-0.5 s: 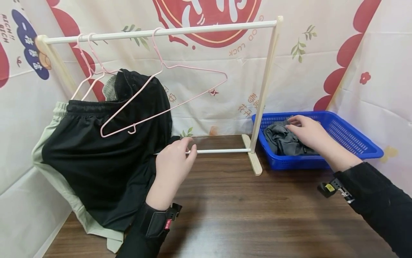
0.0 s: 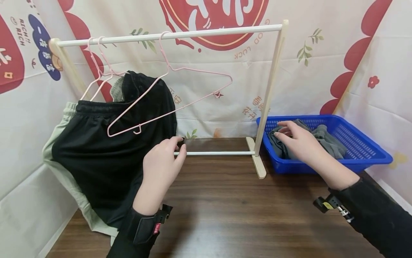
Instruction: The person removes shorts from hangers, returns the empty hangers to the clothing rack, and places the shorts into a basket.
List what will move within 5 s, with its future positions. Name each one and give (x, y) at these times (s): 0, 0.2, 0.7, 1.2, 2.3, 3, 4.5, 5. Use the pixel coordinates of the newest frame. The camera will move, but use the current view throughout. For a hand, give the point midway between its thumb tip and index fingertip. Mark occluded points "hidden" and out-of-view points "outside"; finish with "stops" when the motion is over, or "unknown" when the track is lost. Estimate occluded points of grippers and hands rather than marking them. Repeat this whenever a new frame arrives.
black shorts: (113, 150) (113, 150) (113, 150) (113, 150) (113, 150) (128, 144) (130, 138) (132, 143)
left hand: (189, 143) (182, 142) (157, 137) (133, 126) (99, 109) (92, 110) (84, 117) (86, 129)
right hand: (281, 127) (275, 128) (258, 137) (252, 145) (249, 151) (247, 152) (237, 160) (238, 161)

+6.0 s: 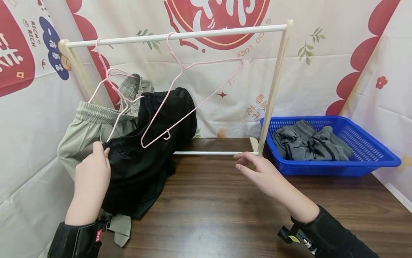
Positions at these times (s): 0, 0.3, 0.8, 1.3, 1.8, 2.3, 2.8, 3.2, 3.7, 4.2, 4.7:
black shorts: (143, 150) (149, 155) (159, 161) (169, 169) (177, 173) (186, 173) (192, 171) (195, 161) (199, 157) (202, 155) (207, 161)
pink wire hanger: (127, 111) (133, 118) (148, 127) (162, 136) (175, 143) (186, 145) (197, 141) (201, 130) (210, 125) (213, 122) (218, 127)
left hand: (111, 150) (119, 152) (133, 159) (144, 164) (155, 168) (162, 170) (165, 164) (166, 152) (171, 144) (171, 138) (174, 138)
right hand: (241, 162) (241, 162) (243, 160) (245, 158) (247, 156) (248, 155) (246, 151) (245, 138) (253, 125) (252, 121) (246, 126)

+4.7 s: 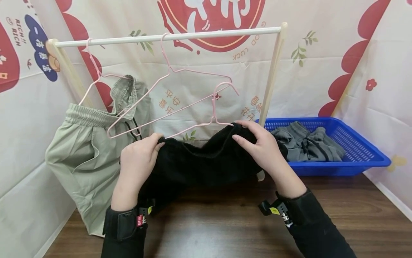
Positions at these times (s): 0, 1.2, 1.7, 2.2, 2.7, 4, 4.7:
black shorts: (203, 163) (213, 175) (213, 177) (214, 180) (215, 178) (218, 173) (219, 169)
pink wire hanger: (214, 129) (225, 140) (228, 142) (232, 144) (238, 142) (244, 141) (249, 137)
left hand: (169, 140) (183, 147) (189, 148) (197, 156) (187, 151) (177, 148) (162, 145)
right hand: (242, 128) (244, 141) (236, 141) (237, 144) (244, 139) (253, 136) (260, 132)

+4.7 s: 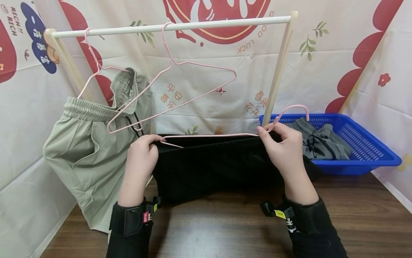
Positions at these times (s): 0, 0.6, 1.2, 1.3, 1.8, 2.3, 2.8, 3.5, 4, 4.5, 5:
black shorts: (222, 167) (225, 169) (231, 180) (231, 180) (230, 181) (230, 183) (232, 184) (232, 185) (233, 186) (234, 187) (236, 188)
pink wire hanger: (254, 135) (256, 133) (248, 135) (247, 137) (240, 141) (238, 144) (229, 145) (214, 137) (201, 134) (193, 131) (188, 125)
left hand: (164, 141) (176, 144) (175, 134) (174, 133) (186, 145) (179, 148) (165, 148) (146, 147) (136, 147) (125, 144) (117, 145)
right hand: (266, 129) (267, 129) (261, 130) (258, 132) (249, 134) (248, 137) (251, 138) (260, 140) (268, 142) (274, 143) (275, 142)

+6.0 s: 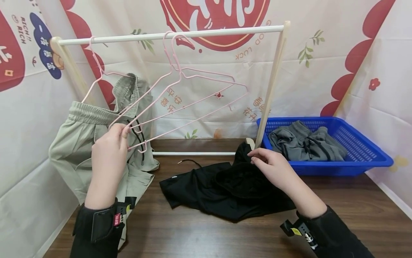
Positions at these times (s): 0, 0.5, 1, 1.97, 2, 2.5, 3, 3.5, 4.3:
pink wire hanger: (185, 96) (186, 81) (188, 83) (193, 87) stops
left hand: (134, 129) (137, 115) (142, 108) (147, 110) (147, 110) (146, 115) (139, 115) (137, 120) (161, 134)
right hand: (257, 157) (254, 158) (254, 156) (254, 156) (255, 156) (261, 157) (268, 161) (273, 168) (275, 182)

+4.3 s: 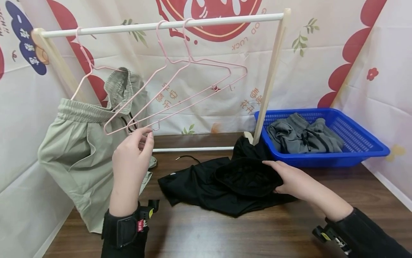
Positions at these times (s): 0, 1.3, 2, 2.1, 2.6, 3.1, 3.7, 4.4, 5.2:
black shorts: (230, 183) (229, 183) (228, 183) (228, 183) (228, 184) (229, 185) (233, 180) (239, 175) (253, 153)
right hand: (275, 177) (230, 170) (220, 179) (219, 180) (217, 183) (221, 188) (231, 174) (251, 149) (278, 122)

